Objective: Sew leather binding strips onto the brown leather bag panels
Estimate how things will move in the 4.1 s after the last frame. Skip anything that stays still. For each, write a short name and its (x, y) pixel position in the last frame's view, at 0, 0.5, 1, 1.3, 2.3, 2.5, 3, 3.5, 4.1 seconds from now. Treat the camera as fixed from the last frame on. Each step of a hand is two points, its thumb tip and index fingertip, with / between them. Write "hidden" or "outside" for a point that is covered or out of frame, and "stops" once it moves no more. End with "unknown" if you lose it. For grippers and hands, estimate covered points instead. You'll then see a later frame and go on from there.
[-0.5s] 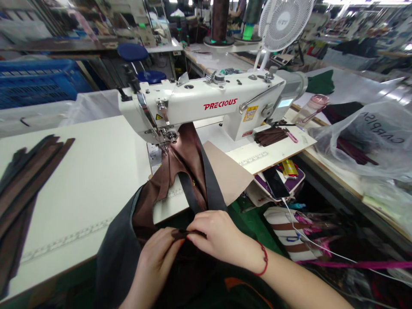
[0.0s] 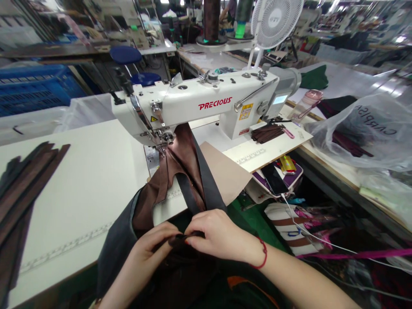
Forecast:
brown and black leather bag panel: (175, 197) (174, 196) (172, 199) (174, 204) (174, 211) stops
left hand: (176, 238)/(182, 238) (169, 236)/(176, 234) (164, 246)/(171, 233) (171, 258)/(178, 267) (186, 277)/(185, 290) (188, 276)/(188, 287) (186, 259)/(186, 279) (182, 254)/(186, 273) (188, 271)/(190, 270)
right hand: (189, 240)/(185, 239) (186, 237)/(179, 227) (180, 242)/(181, 238) (191, 256)/(179, 257) (187, 263)/(199, 281) (190, 262)/(200, 282) (185, 259)/(197, 283) (189, 254)/(193, 279) (186, 261)/(197, 281)

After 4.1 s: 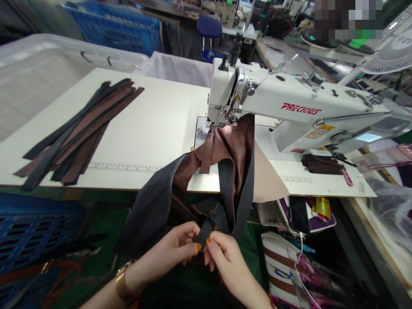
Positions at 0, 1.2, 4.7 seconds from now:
left hand: (204, 247)/(203, 246) (189, 226)/(211, 209) (168, 197)/(179, 194)
right hand: (206, 237)/(207, 260) (223, 240)/(215, 230) (232, 177)/(219, 163)

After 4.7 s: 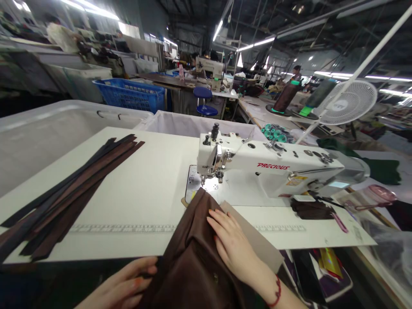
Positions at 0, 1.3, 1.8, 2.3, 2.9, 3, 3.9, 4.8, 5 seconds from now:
brown and black leather bag panel: (201, 253) hidden (209, 261) (200, 267) (196, 257) (196, 257) (209, 273) outside (180, 305)
pink thread snips: (340, 223) (348, 229) (311, 236) (256, 246) (190, 260) (188, 258) hidden (201, 265) (186, 259)
right hand: (220, 235)/(207, 219) (357, 242)/(355, 238) unknown

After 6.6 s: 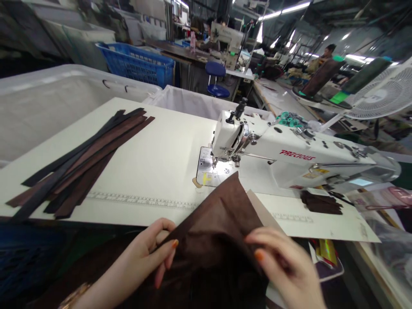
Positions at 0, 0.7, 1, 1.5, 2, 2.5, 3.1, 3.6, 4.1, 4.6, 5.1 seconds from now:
brown and black leather bag panel: (216, 245) (203, 265) (205, 284) (203, 278) (193, 279) (194, 281) (198, 270) (208, 266) (210, 268) (203, 272) (199, 281)
pink thread snips: (264, 257) outside outside (206, 302) (185, 276) (181, 279) outside outside (207, 303) (193, 282) (188, 293)
left hand: (180, 240)/(178, 237) (133, 262)/(165, 246) outside (161, 293)/(163, 301) (159, 287)/(159, 293) (159, 291)/(159, 295) (156, 291)/(161, 297) (155, 278)/(163, 275) (182, 283)/(181, 285) (180, 277)/(166, 294) (180, 277)/(164, 291)
right hand: (258, 248)/(251, 235) (193, 297)/(181, 279) outside/(209, 304) outside/(211, 302) (187, 283)/(193, 275) (184, 285)/(191, 277) (175, 302)/(183, 287) (211, 294)/(206, 293) outside/(205, 294) (196, 291)/(201, 279) (197, 296)/(202, 291)

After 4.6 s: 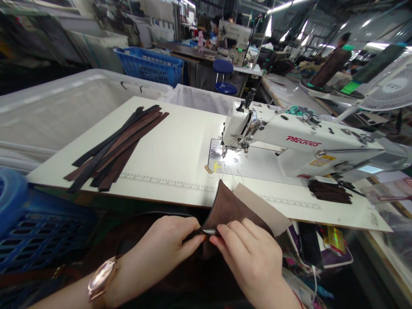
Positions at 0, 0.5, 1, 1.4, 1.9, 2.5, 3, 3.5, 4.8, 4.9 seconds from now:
brown and black leather bag panel: (219, 232) (216, 237) (214, 237) (213, 232) (214, 236) (214, 241) (214, 241) (214, 242) (219, 236) (219, 236)
pink thread snips: (212, 231) (210, 234) (208, 240) (207, 251) (219, 263) (228, 228) (220, 225) (218, 226) (224, 275) (213, 281)
left hand: (201, 233)/(190, 244) (200, 233)/(188, 243) (198, 236)/(187, 246) (194, 242)/(186, 253) (182, 232)/(170, 245) (205, 232)/(196, 238) (203, 232)/(196, 235) (203, 236)/(198, 238) (191, 230)/(202, 226) (199, 229)/(207, 229)
right hand: (216, 236)/(219, 230) (218, 234)/(220, 235) (216, 235)/(218, 242) (196, 254)/(212, 244) (225, 244)/(227, 252) (224, 237)/(228, 229) (223, 226)/(228, 227) (220, 227)/(225, 229) (222, 252)/(229, 264) (214, 257)/(221, 267)

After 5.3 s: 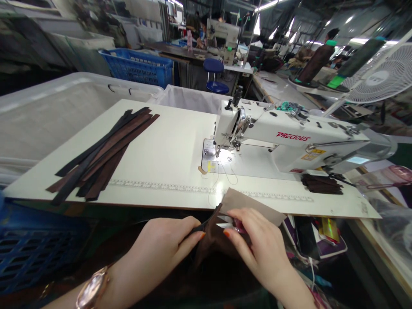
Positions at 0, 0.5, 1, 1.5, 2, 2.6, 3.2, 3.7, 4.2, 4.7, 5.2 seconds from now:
brown and black leather bag panel: (212, 249) (212, 251) (212, 252) (211, 252) (209, 251) (213, 247) (219, 241) (216, 249) (215, 252) (213, 254) (219, 237)
pink thread snips: (230, 222) (220, 224) (219, 225) (218, 227) (226, 229) (232, 264) (219, 281) (226, 230) (221, 230) (220, 232) (210, 257)
left hand: (199, 233)/(196, 236) (200, 234)/(192, 239) (199, 235)/(192, 241) (200, 238)/(195, 241) (195, 233)/(197, 234) (174, 235)/(171, 244) (206, 237)/(214, 240) (208, 236)/(206, 244) (207, 235)/(202, 245) (206, 239)/(196, 251) (210, 235)/(190, 249)
right hand: (230, 230)/(229, 220) (223, 227)/(226, 227) (221, 228)/(225, 228) (220, 230)/(225, 231) (215, 242)/(223, 233) (239, 242)/(235, 244) (223, 260)/(212, 247) (231, 237)/(233, 232) (224, 235)/(228, 229) (222, 235)/(225, 233) (206, 260)/(216, 246)

